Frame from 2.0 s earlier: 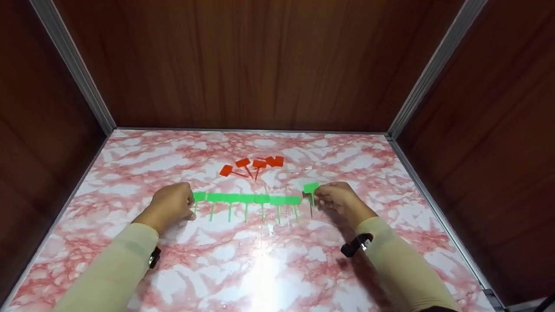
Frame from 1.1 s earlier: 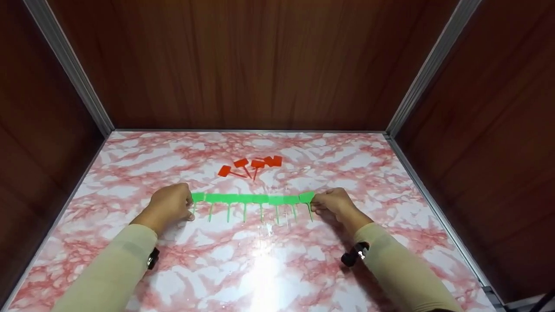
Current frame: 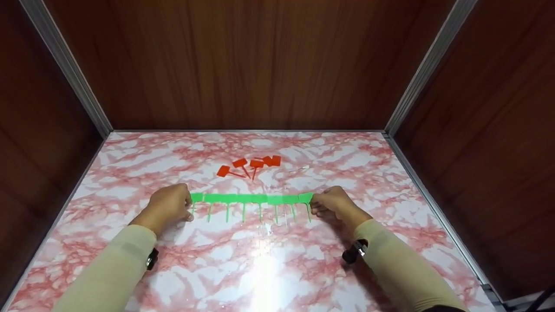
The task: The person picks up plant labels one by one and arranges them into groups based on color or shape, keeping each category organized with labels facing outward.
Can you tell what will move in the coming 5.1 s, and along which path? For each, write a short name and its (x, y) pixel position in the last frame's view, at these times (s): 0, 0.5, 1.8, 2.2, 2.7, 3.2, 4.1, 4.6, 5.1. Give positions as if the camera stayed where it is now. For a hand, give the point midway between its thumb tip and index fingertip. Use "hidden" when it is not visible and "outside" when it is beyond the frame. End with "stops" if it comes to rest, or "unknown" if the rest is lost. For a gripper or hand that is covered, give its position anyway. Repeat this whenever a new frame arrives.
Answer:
red plant label: (225, 172) (225, 172) (225, 172) (225, 172) (225, 172) (225, 171) (225, 170) (229, 158) (226, 165)
right hand: (315, 200) (316, 201) (273, 174) (256, 169) (241, 171) (244, 178) (243, 178) (241, 171) (230, 173)

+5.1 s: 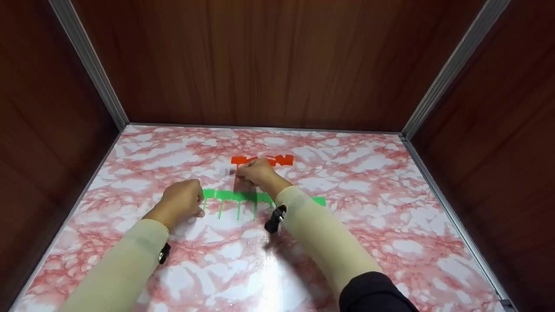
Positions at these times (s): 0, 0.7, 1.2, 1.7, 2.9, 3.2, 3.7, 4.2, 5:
red plant label: (238, 162) (237, 172) stops
right hand: (242, 171) (239, 181) (239, 183) (239, 183) (264, 159) (263, 163) (263, 168) (264, 173) (257, 165)

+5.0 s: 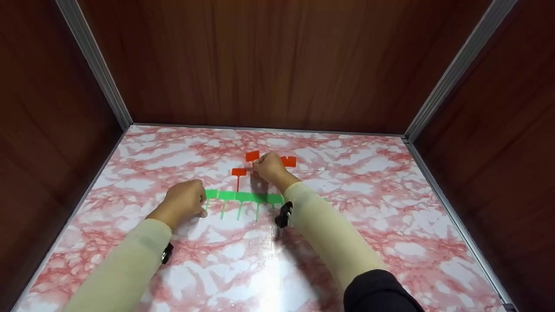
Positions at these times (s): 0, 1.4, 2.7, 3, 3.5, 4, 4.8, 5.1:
red plant label: (252, 159) (254, 172) stops
right hand: (259, 166) (262, 179) (262, 175) (277, 158) (275, 171) (277, 180) (278, 175) (277, 173)

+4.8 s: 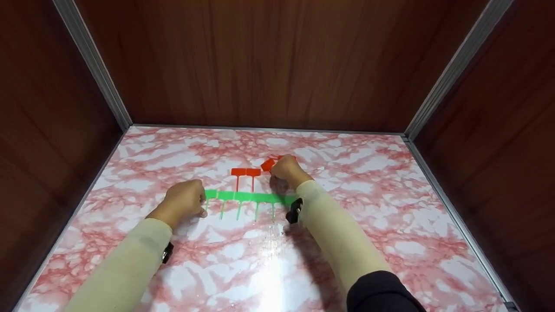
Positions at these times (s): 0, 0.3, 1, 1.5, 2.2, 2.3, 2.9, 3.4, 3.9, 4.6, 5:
right hand: (278, 175) (277, 173) (270, 172) (271, 175) (273, 180) (273, 180) (274, 182) (276, 180) (271, 160) (270, 162) (285, 173)

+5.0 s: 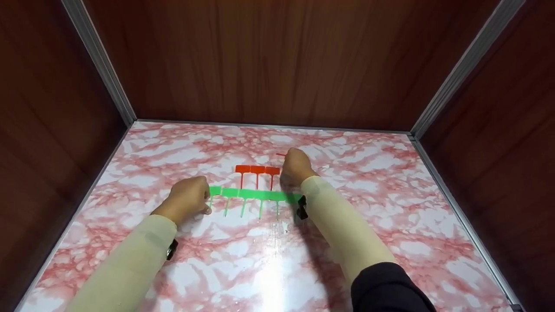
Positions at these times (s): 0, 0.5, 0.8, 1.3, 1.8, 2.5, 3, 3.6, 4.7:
red plant label: hidden (292, 161) (295, 160) (298, 161) (294, 163) (289, 171) stops
right hand: (290, 171) (301, 162) (306, 163) (306, 164) (299, 169) (296, 178) (296, 178) (295, 179) (293, 162)

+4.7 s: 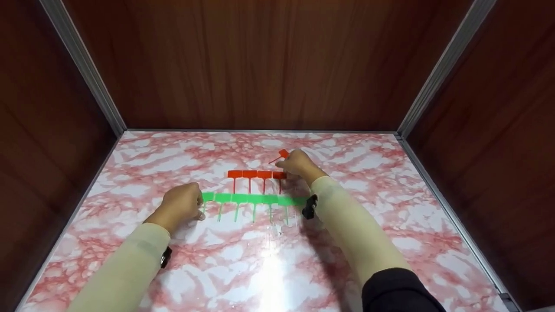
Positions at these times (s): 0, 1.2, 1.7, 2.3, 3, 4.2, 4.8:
red plant label: (283, 154) hidden (289, 155) (292, 157) (296, 155) (297, 172) (294, 176)
right hand: (284, 165) (283, 166) (294, 173) (301, 168) (306, 168) (301, 181) (298, 186)

